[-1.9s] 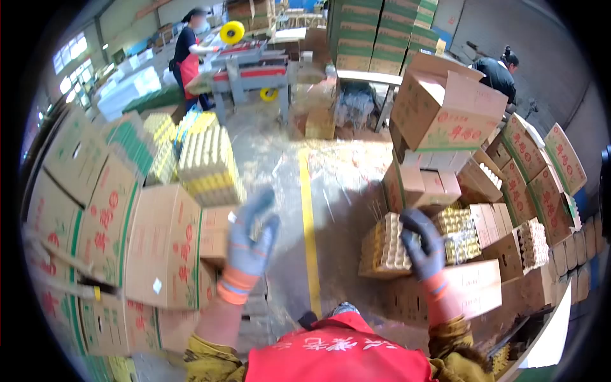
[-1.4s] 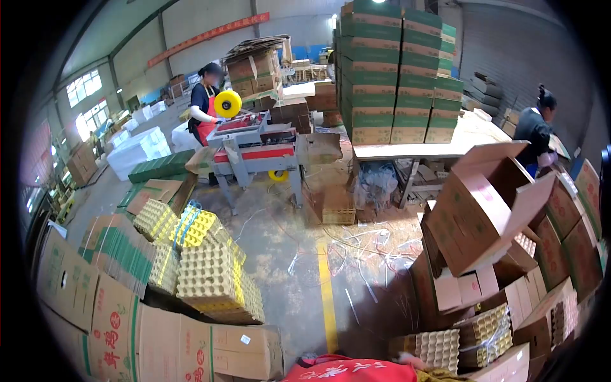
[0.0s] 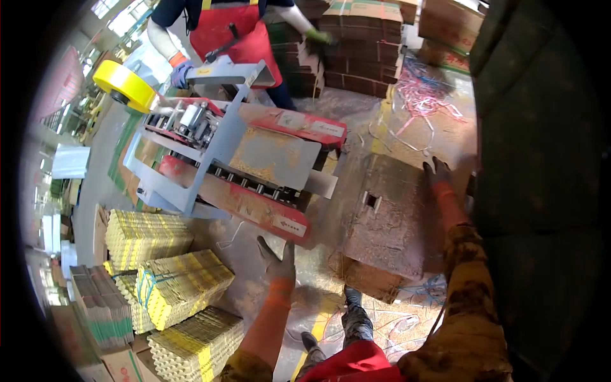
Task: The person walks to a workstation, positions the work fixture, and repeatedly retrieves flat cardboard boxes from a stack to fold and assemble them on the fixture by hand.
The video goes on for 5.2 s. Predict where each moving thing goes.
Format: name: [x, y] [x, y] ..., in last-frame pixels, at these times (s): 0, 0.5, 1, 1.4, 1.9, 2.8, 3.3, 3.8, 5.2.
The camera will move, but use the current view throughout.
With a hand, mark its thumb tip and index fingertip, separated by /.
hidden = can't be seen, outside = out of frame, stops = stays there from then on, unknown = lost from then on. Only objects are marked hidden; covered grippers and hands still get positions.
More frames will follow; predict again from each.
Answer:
grey and red carton sealing machine with yellow tape roll: [258, 162] [261, 167] [259, 195] [248, 220] [234, 262] [237, 346] [247, 379] outside outside
left hand: [291, 243]/[259, 239] [304, 215]/[261, 213] [287, 258]/[244, 247] [259, 296]/[222, 280] [234, 335]/[207, 325] outside outside outside outside
right hand: [426, 164]/[435, 159] [420, 166]/[429, 173] [429, 228]/[437, 223] [388, 307]/[396, 303] outside/[347, 375] outside outside outside outside

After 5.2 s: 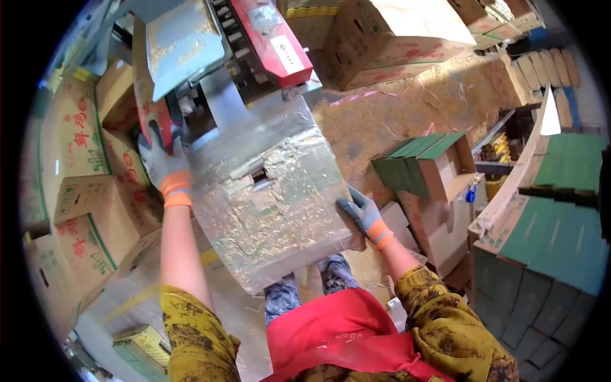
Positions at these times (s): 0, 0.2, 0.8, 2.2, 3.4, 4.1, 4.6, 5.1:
grey and red carton sealing machine with yellow tape roll: [196, 53] [200, 61] [261, 161] [325, 367] [298, 329] [326, 355] [350, 373] [374, 373]
left hand: [177, 137]/[152, 120] [185, 151]/[158, 131] [239, 246]/[212, 240] [328, 378]/[325, 376] [127, 331]/[126, 311] outside outside outside
right hand: [340, 202]/[343, 185] [346, 219]/[349, 200] [377, 280]/[374, 263] [395, 338]/[397, 329] [375, 349]/[387, 345] [433, 316]/[441, 304] [451, 272]/[453, 259] [463, 270]/[472, 260]

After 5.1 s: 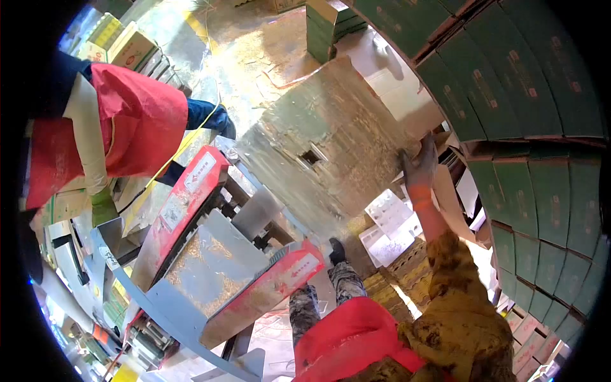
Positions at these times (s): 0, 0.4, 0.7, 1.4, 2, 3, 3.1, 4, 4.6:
grey and red carton sealing machine with yellow tape roll: [205, 272] [191, 269] [191, 252] [187, 243] [210, 264] [208, 298] [206, 303] stops
left hand: [222, 381]/outside outside outside [210, 378]/[210, 365] [208, 375]/[205, 363] outside outside outside [142, 347]/[145, 346]
right hand: [406, 153]/[420, 136] [361, 186]/[357, 179] [326, 224]/[322, 217] [327, 253]/[320, 245] [345, 253]/[337, 245] [335, 313]/[339, 301] [322, 321]/[326, 310] [167, 364]/[157, 358] [152, 343]/[149, 337]

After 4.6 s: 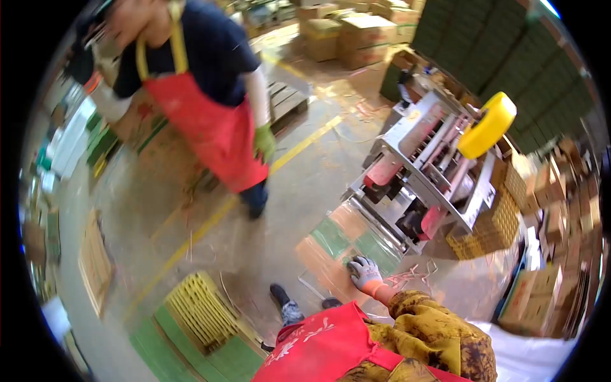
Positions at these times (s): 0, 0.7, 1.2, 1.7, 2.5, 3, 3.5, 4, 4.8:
green cardboard box: hidden hidden hidden hidden [521, 9] [538, 18] [543, 48] [490, 95] [479, 104]
left hand: [254, 362]/[256, 363] [236, 193]/[242, 191] [222, 153]/[220, 156] [315, 57]/[316, 60] [412, 74]/[412, 77] [497, 62]/[502, 66] [496, 71]/[500, 72] [467, 97]/[472, 99] [460, 115]/[469, 115]
right hand: [352, 276]/[351, 263] [345, 128]/[358, 120] [398, 69]/[417, 70] [406, 75]/[408, 77] [504, 41]/[514, 50] [539, 14]/[543, 16] [538, 23]/[539, 26] [476, 107]/[480, 109] [478, 115]/[487, 121]

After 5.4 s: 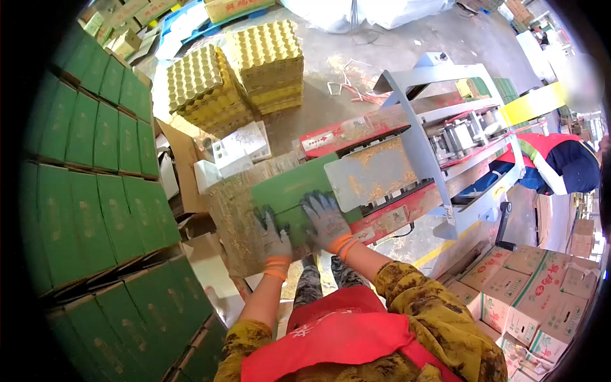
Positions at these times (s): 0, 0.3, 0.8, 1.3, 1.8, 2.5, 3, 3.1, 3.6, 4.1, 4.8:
green cardboard box: [301, 201] [327, 189] [363, 171] [525, 135] [525, 135] [525, 135] [525, 135] [525, 135] [525, 135] [525, 135] [569, 181]
left hand: [282, 230]/[264, 207] [309, 223]/[297, 200] [288, 213]/[272, 198] [274, 240]/[261, 223] [308, 244]/[293, 227] [306, 246]/[290, 229] [411, 262]/[401, 228] [440, 262]/[435, 228] [512, 228]/[508, 196] [498, 218]/[483, 191] [529, 210]/[525, 183]
right hand: [307, 227]/[306, 201] [339, 222]/[339, 207] [370, 223]/[378, 201] [391, 278]/[402, 251] [402, 288]/[414, 266] [422, 286]/[432, 267] [490, 273]/[493, 267] [502, 266]/[503, 260] [518, 194]/[514, 190] [525, 164]/[516, 160] [571, 208]/[566, 192]

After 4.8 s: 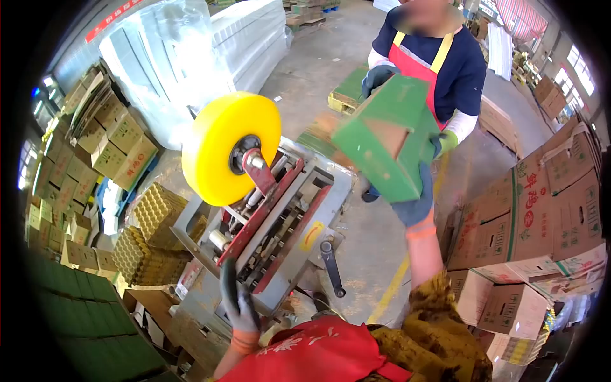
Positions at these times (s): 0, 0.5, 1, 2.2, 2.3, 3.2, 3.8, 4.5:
green cardboard box: [390, 138] [219, 293] [176, 350] [204, 329] stops
left hand: [242, 287]/[229, 264] [236, 370]/[230, 351] [182, 367]/[181, 360] [197, 334]/[186, 324] stops
right hand: [425, 165]/[402, 153] [254, 369]/[257, 346] [185, 379]/[167, 367] [254, 349]/[252, 336] [279, 348]/[282, 335] [275, 260]/[270, 252] [277, 220]/[277, 215] [327, 209]/[323, 200]

